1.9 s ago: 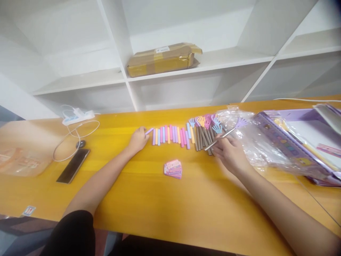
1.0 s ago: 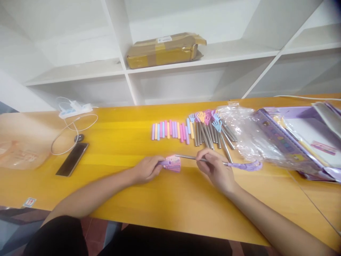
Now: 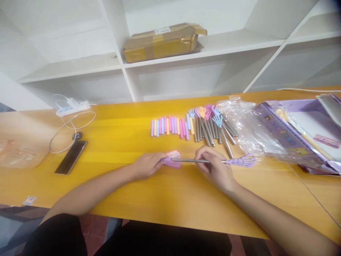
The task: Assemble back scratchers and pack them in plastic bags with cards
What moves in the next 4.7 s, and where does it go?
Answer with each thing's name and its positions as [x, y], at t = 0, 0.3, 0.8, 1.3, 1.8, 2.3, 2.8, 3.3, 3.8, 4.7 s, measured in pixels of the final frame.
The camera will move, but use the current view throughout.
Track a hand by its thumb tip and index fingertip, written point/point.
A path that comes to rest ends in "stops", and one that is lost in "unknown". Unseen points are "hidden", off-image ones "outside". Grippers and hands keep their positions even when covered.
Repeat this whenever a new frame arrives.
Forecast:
telescopic metal back scratcher with purple claw: [212, 161] [212, 159] [208, 159] [204, 161] [196, 148] [194, 152] [192, 154] [187, 158] [184, 164] [184, 159]
purple handle sleeve: [165, 160] [167, 160] [166, 160] [165, 161] [164, 153] [161, 157] [161, 158] [162, 161] [166, 167] [165, 161]
left hand: [163, 163]/[168, 157] [162, 164]/[172, 157] [161, 164]/[172, 157] [159, 165]/[172, 159] [160, 158]/[168, 151] [159, 160]/[166, 154] [159, 162]/[166, 156] [162, 165]/[167, 160] [166, 171]/[171, 165] [166, 165]/[170, 160]
right hand: [202, 151]/[197, 159] [200, 151]/[197, 159] [196, 151]/[194, 158] [193, 152]/[192, 161] [218, 129]/[217, 137] [208, 137]/[207, 146] [207, 137]/[207, 148] [200, 143]/[203, 154] [195, 150]/[201, 162] [189, 157]/[191, 155]

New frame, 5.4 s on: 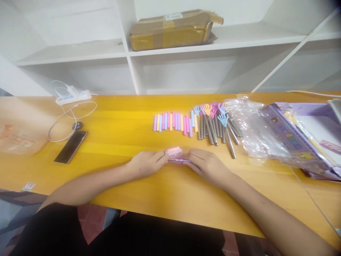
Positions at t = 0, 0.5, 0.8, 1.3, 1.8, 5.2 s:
telescopic metal back scratcher with purple claw: [180, 161] [179, 162] [178, 161] [178, 160] [179, 159] [203, 151]
left hand: [164, 160]/[165, 157] [168, 163]/[163, 157] [167, 163]/[163, 157] [167, 161]/[164, 155] [165, 158]/[159, 156] [122, 141]/[122, 140]

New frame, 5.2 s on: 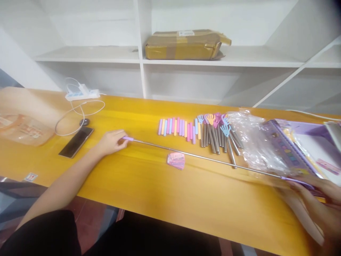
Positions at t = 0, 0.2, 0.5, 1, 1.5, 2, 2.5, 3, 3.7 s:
telescopic metal back scratcher with purple claw: [205, 158] [205, 159] [206, 159] [205, 159] [197, 144] [186, 157] [183, 160] [183, 162] [182, 159]
purple handle sleeve: [127, 139] [127, 140] [125, 139] [133, 142] [144, 133] [166, 152] [166, 155] stops
left hand: [127, 140]/[128, 139] [126, 141]/[125, 141] [124, 141]/[126, 139] [131, 143]/[135, 141] [143, 136]/[146, 134] [163, 151]/[168, 150] [162, 158]/[169, 155] [162, 158]/[168, 155] [161, 155]/[166, 152]

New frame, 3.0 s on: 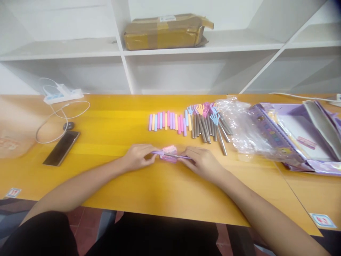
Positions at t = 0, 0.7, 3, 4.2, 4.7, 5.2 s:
telescopic metal back scratcher with purple claw: [175, 156] [174, 153] [195, 142] [198, 142] [191, 143] [180, 141]
purple handle sleeve: [157, 152] [155, 150] [116, 133] [114, 132] [117, 136] [147, 141]
left hand: [154, 155]/[160, 151] [152, 152]/[157, 148] [112, 134]/[115, 131] [110, 134]/[114, 131] [113, 138]/[118, 134] [143, 143]/[147, 141]
right hand: [181, 158]/[182, 158] [182, 157]/[182, 158] [272, 154]/[269, 149] [276, 154]/[275, 149] [265, 153]/[256, 149] [219, 145]/[206, 141]

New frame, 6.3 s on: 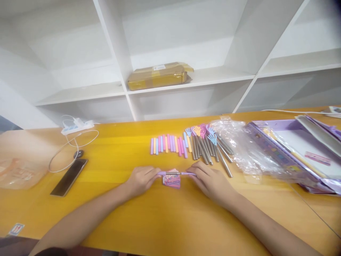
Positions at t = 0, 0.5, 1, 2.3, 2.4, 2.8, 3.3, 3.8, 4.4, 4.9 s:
telescopic metal back scratcher with purple claw: [177, 174] [176, 176] [175, 178] [199, 158] [195, 157] [191, 159] [193, 162] [194, 160] [194, 143] [175, 163]
purple handle sleeve: [161, 174] [161, 176] [159, 177] [113, 153] [113, 153] [117, 157] [120, 158] [119, 157] [115, 145] [160, 162]
left hand: [157, 176]/[160, 173] [159, 179]/[164, 173] [157, 175]/[152, 177] [111, 146]/[106, 155] [113, 147]/[107, 156] [116, 153]/[112, 160] [119, 157]/[116, 162] [118, 158]/[114, 162] [112, 146]/[108, 150] [156, 165]/[156, 169]
right hand: [193, 176]/[186, 170] [191, 179]/[185, 176] [188, 181]/[184, 179] unknown

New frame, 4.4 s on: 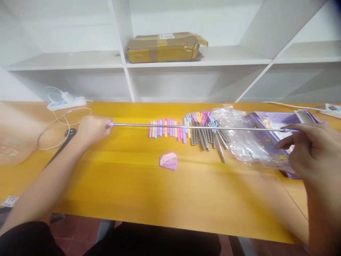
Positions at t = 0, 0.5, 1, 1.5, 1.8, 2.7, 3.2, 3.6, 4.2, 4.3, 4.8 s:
telescopic metal back scratcher with purple claw: [197, 127] [173, 146] [171, 153] [171, 152] [171, 152] [176, 152] [176, 152] [177, 153] [177, 149] [176, 147] [172, 145]
purple handle sleeve: [110, 124] [158, 145] [158, 153] stops
clear plastic bag: hidden hidden hidden hidden hidden [235, 131] [238, 131] [242, 125] [270, 93] [276, 90] [166, 126]
left hand: [107, 126]/[102, 129] [153, 148]/[153, 151] [157, 155]/[155, 157] stops
right hand: [298, 135]/[282, 131] [189, 148]/[179, 146] [181, 156]/[180, 154] [181, 156]/[179, 154] [182, 154]/[180, 153] [238, 123]/[240, 121] [245, 136]/[251, 134] [250, 132]/[256, 136] [253, 118]/[257, 119] [252, 118]/[257, 119] [185, 153]/[175, 144]

